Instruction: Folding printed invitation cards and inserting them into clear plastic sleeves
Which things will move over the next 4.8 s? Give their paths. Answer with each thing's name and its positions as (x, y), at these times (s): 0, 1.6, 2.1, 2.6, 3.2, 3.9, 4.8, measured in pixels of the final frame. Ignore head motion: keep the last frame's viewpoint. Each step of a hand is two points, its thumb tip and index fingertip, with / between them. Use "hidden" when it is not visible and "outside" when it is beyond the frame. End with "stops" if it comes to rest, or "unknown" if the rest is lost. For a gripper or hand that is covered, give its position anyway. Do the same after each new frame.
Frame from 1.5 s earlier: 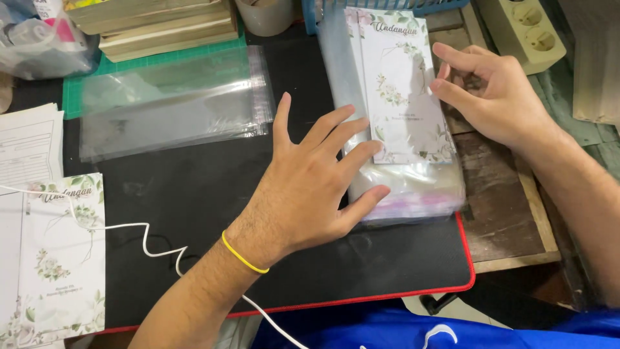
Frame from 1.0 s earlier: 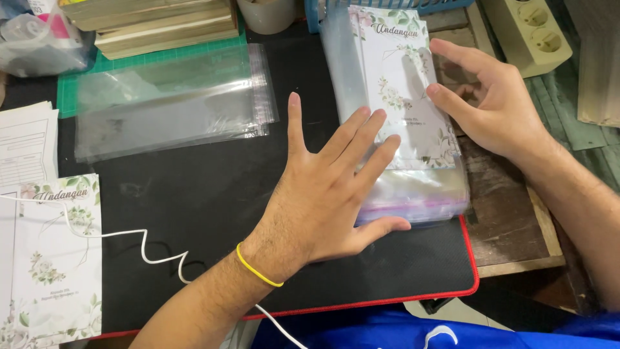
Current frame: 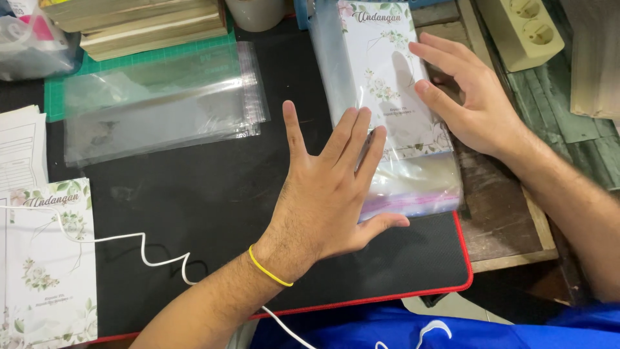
floral invitation card: (19, 268) (19, 268) (19, 268) outside (28, 298) (290, 174) (319, 279)
floral invitation card in plastic sleeve: (391, 89) (268, 177) stops
left hand: (413, 224)/(378, 127) outside (17, 332)/outside outside outside outside (197, 292)/(180, 269)
right hand: (418, 86)/(409, 48) (383, 107)/(366, 71) unknown

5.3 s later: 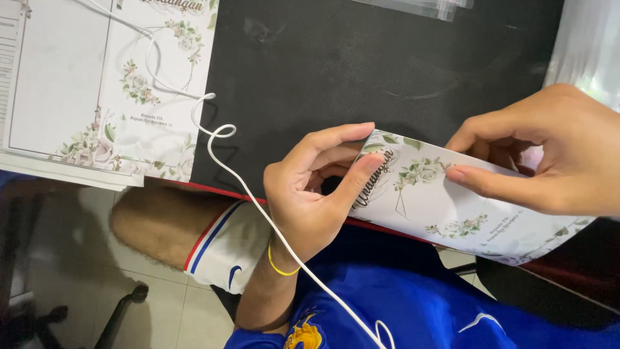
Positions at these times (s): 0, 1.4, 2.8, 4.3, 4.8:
floral invitation card: (463, 202) (381, 138) (374, 137) (369, 145) (391, 140)
left hand: (378, 159)/(366, 131) (259, 133)/(230, 126) (259, 135)/(230, 128) (271, 141)/(238, 124) (275, 137)/(242, 122)
right hand: (450, 177)/(448, 182) (471, 120)/(472, 97) (470, 106)/(478, 64) unknown

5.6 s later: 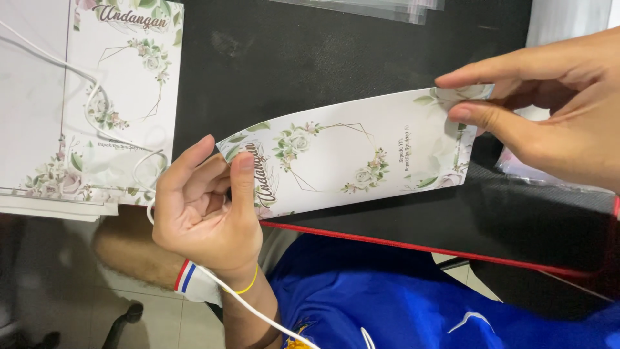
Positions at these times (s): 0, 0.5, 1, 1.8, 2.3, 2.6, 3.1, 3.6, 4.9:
floral invitation card: (356, 153) (364, 144) (355, 144) (344, 142) (355, 145) (360, 145) (348, 151) (342, 152) (347, 152)
left hand: (246, 153)/(206, 145) (253, 137)/(263, 139) (259, 139)/(291, 135) (278, 184)/(282, 140) (303, 158)/(278, 159) (298, 164)/(276, 165) (291, 203)/(287, 153) (287, 185)/(285, 158) (278, 201)/(287, 151)
right hand: (448, 102)/(446, 73) (443, 94)/(430, 69) (458, 101)/(405, 114) (402, 145)/(398, 113) (347, 153)/(446, 132) (346, 156)/(434, 124) (323, 170)/(416, 127) (300, 167)/(403, 131) (313, 199)/(405, 143)

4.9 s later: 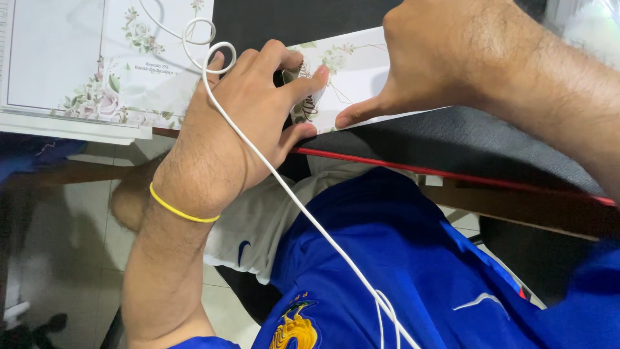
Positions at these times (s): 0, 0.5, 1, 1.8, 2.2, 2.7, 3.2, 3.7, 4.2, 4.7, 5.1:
floral invitation card: (378, 78) (380, 75) (372, 76) (374, 73) (377, 71) (371, 70) (374, 71) (379, 68) (380, 68) (380, 70) (379, 59)
left hand: (308, 130)/(319, 74) (307, 130)/(319, 73) (307, 128)/(320, 72) (309, 124)/(322, 73) (306, 127)/(321, 74) (294, 112)/(339, 95) (287, 144)/(333, 126) (325, 158)/(325, 127) (327, 163)/(329, 123) (352, 168)/(318, 127) (346, 168)/(312, 123)
right hand: (340, 132)/(435, 73) (359, 131)/(438, 74) (328, 134)/(425, 73) (404, 119)/(472, 68) (469, 95)/(437, 36) (487, 74)/(429, 42) (485, 72)/(428, 40) (506, 66)/(437, 42) (488, 88)/(434, 39) (437, 60)/(442, 42) (348, 161)/(328, 114)

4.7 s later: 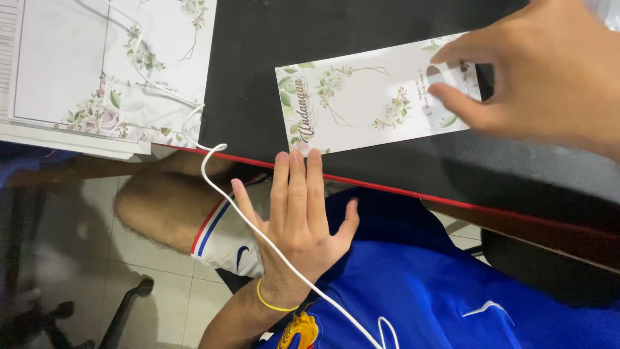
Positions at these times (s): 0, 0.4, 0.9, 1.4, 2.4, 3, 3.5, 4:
floral invitation card: (380, 95) (377, 88) (374, 86) (377, 84) (382, 87) (384, 86) (380, 90) (386, 131)
left hand: (347, 191)/(315, 151) (340, 195)/(308, 147) (339, 185)/(307, 141) (332, 182)/(316, 142) (326, 186)/(297, 149) (326, 181)/(293, 153) (375, 200)/(384, 134) (383, 193)/(389, 148)
right hand: (438, 87)/(445, 68) (343, 188)/(324, 140) (348, 152)/(348, 140) (432, 131)/(460, 155) (491, 122)/(503, 149) (502, 119)/(511, 152) (526, 136)/(509, 132) (570, 161)/(532, 101)

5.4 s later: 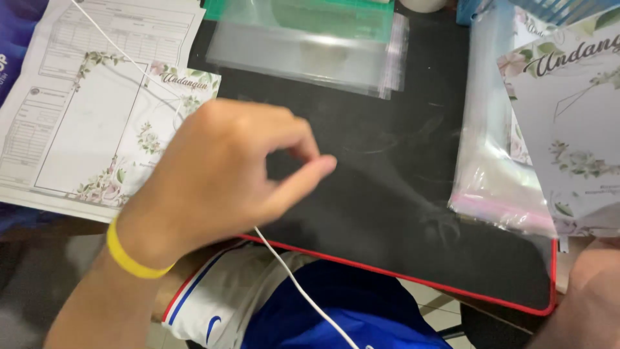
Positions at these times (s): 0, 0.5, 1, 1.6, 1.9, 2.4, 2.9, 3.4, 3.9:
floral invitation card: hidden hidden hidden (482, 184) (460, 199) (454, 201) (447, 204) (448, 205) (441, 211)
clear plastic sleeve: (305, 47) (288, 40) (289, 42) (304, 129) (293, 146) (292, 143) (280, 125) (284, 133) (275, 85)
left hand: (328, 165)/(299, 175) (370, 70)/(339, 47) (350, 60)/(341, 58) (348, 194)/(335, 160) (362, 243)/(353, 190) (323, 171)/(339, 188) (300, 174)/(305, 177) (311, 183)/(334, 173) (259, 115)/(266, 124)

